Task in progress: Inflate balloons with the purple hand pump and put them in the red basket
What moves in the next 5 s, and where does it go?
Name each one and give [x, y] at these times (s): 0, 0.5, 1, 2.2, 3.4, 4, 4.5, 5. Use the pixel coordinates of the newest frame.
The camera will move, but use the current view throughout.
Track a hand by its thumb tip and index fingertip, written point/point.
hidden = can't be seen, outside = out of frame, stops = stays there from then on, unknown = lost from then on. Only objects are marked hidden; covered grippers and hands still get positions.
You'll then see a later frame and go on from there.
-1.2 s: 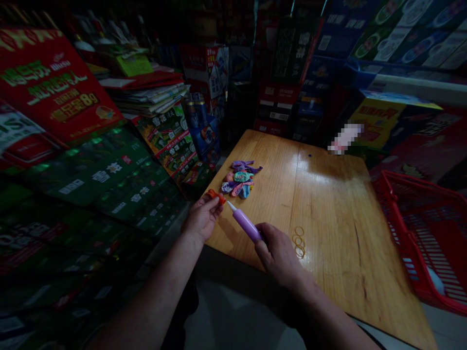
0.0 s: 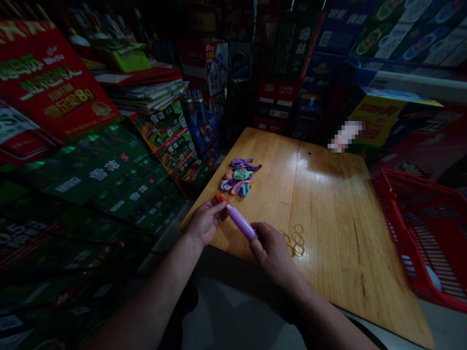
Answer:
orange balloon with white flowers: [220, 197] [219, 197] [217, 197] [219, 198] [196, 190] [193, 191] [187, 187] [200, 188]
purple hand pump: [242, 224] [242, 223] [241, 220] [239, 219] [223, 197] [228, 196] [233, 198] [245, 204]
left hand: [226, 203]/[224, 199] [225, 204]/[223, 199] [223, 203]/[222, 198] [225, 203]/[223, 199] [204, 191]/[205, 188] [208, 193]/[208, 187] [211, 195]/[212, 189] [222, 203]/[223, 196]
right hand: [253, 238]/[248, 231] [248, 237]/[246, 230] [251, 230]/[249, 231] [249, 229]/[247, 236] [279, 208]/[275, 210] [282, 207]/[280, 204] [281, 210]/[279, 206] [275, 211]/[273, 207]

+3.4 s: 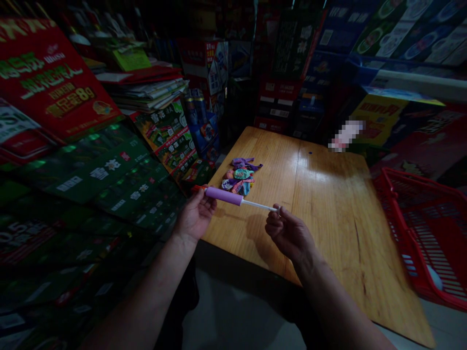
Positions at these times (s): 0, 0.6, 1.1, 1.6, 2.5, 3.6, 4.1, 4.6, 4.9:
orange balloon with white flowers: [198, 189] [194, 190] [189, 186] [201, 187] [191, 187] [190, 192] [189, 189] [189, 189] [175, 185]
purple hand pump: [224, 196] [229, 195] [234, 197] [247, 203] [240, 203] [239, 204] [237, 203] [239, 205] [226, 195]
left hand: [205, 190]/[207, 187] [210, 192]/[210, 186] [213, 194]/[213, 188] [224, 202]/[225, 195] [217, 196]/[220, 192] [218, 197]/[220, 192] [216, 198]/[219, 191] [217, 199]/[219, 193] [205, 193]/[208, 187]
right hand: [280, 207]/[276, 209] [283, 206]/[282, 203] [282, 209]/[281, 205] [277, 210]/[275, 206] [269, 211]/[267, 207] [265, 211]/[264, 206] [265, 211]/[263, 208] [267, 211]/[265, 208] [276, 207]/[275, 202]

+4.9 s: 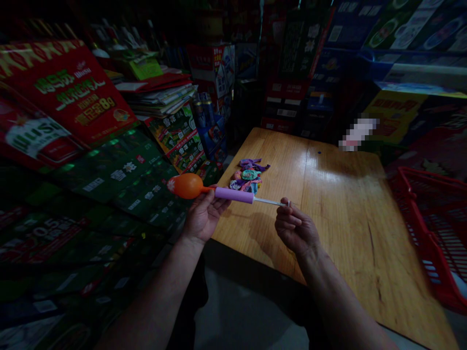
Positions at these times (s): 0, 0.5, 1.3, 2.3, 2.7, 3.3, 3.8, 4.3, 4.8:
orange balloon with white flowers: [187, 186] [199, 189] [198, 188] [190, 188] [195, 191] [181, 186] [184, 188] [196, 191] [196, 188]
purple hand pump: [234, 195] [246, 203] [244, 203] [239, 200] [244, 204] [230, 194] [232, 197] [245, 205] [246, 205]
left hand: [215, 193]/[217, 187] [225, 198]/[228, 193] [220, 195]/[224, 190] [217, 194]/[221, 189] [221, 198]/[225, 192] [212, 192]/[216, 187] [215, 194]/[217, 188] [225, 199]/[228, 193] [224, 200]/[228, 195]
right hand: [284, 207]/[283, 203] [272, 211]/[272, 207] [278, 211]/[277, 206] [280, 209]/[279, 204] [275, 211]/[274, 206] [285, 208]/[284, 202] [284, 209]/[283, 203] [273, 212]/[272, 208] [273, 213]/[271, 209]

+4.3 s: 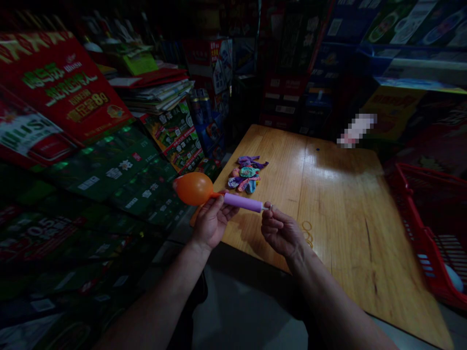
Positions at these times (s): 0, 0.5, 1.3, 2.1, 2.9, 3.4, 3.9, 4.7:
orange balloon with white flowers: [193, 189] [193, 186] [191, 188] [176, 185] [196, 186] [177, 184] [175, 181] [194, 184]
purple hand pump: [243, 202] [243, 202] [243, 203] [228, 193] [242, 201] [231, 193] [228, 192] [244, 201]
left hand: [222, 196]/[225, 191] [222, 197]/[226, 192] [221, 196]/[225, 190] [211, 191]/[213, 186] [223, 197]/[225, 191] [212, 191]/[215, 186] [210, 190]/[213, 184] [225, 197]/[227, 192]
right hand: [271, 209]/[269, 205] [271, 210]/[269, 206] [271, 209]/[270, 205] [283, 204]/[283, 199] [270, 210]/[266, 206] [283, 207]/[282, 201] [284, 206]/[283, 201] [270, 209]/[268, 205]

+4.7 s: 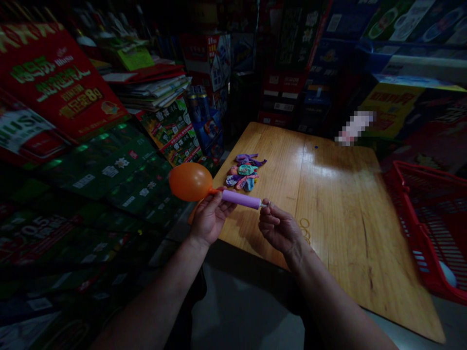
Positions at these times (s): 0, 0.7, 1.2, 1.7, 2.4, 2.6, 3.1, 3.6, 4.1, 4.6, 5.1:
orange balloon with white flowers: [190, 182] [179, 182] [184, 180] [185, 176] [177, 182] [189, 184] [189, 180] [186, 179] [175, 177] [189, 186] [211, 203]
purple hand pump: [242, 199] [236, 196] [238, 197] [238, 195] [232, 193] [242, 201] [240, 200] [244, 204] [252, 197] stops
left hand: [222, 195]/[224, 190] [214, 191]/[216, 185] [215, 191]/[217, 186] [216, 191]/[219, 186] [213, 191]/[215, 185] [224, 197]/[226, 192] [221, 195]/[223, 190] [220, 193]/[221, 188] [209, 190]/[211, 188] [222, 198]/[222, 196] [242, 216]/[243, 206]
right hand: [267, 207]/[265, 203] [277, 204]/[276, 199] [277, 203]/[275, 200] [278, 203]/[276, 199] [279, 202]/[279, 199] [269, 207]/[267, 204] [269, 208]/[265, 204] [258, 209]/[255, 208] [263, 202]/[263, 194] [246, 209]/[245, 210] [242, 215]/[240, 225]

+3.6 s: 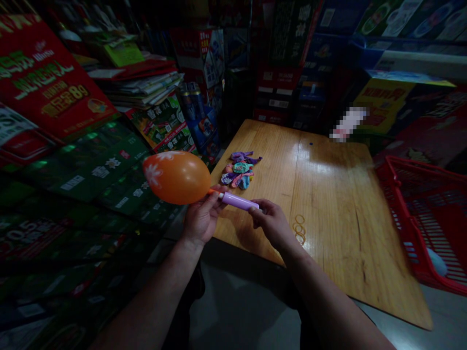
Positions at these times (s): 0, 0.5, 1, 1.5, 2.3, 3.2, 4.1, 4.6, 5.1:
orange balloon with white flowers: [177, 178] [166, 176] [181, 185] [204, 202] [217, 285] [260, 320] outside outside outside
purple hand pump: [239, 202] [247, 194] stops
yellow rubber band: hidden hidden hidden hidden hidden hidden [282, 257] outside outside
left hand: [213, 192]/[214, 187] [203, 189]/[204, 187] [216, 196]/[216, 194] [236, 214]/[237, 204] [250, 308]/[248, 289] [259, 294]/[259, 288] [230, 323]/[236, 302] outside outside
right hand: [252, 206]/[250, 205] [258, 199]/[258, 191] [241, 206]/[239, 208] [236, 213]/[234, 223] [246, 272]/[249, 284] [288, 242]/[284, 247] [286, 248]/[286, 243] outside outside

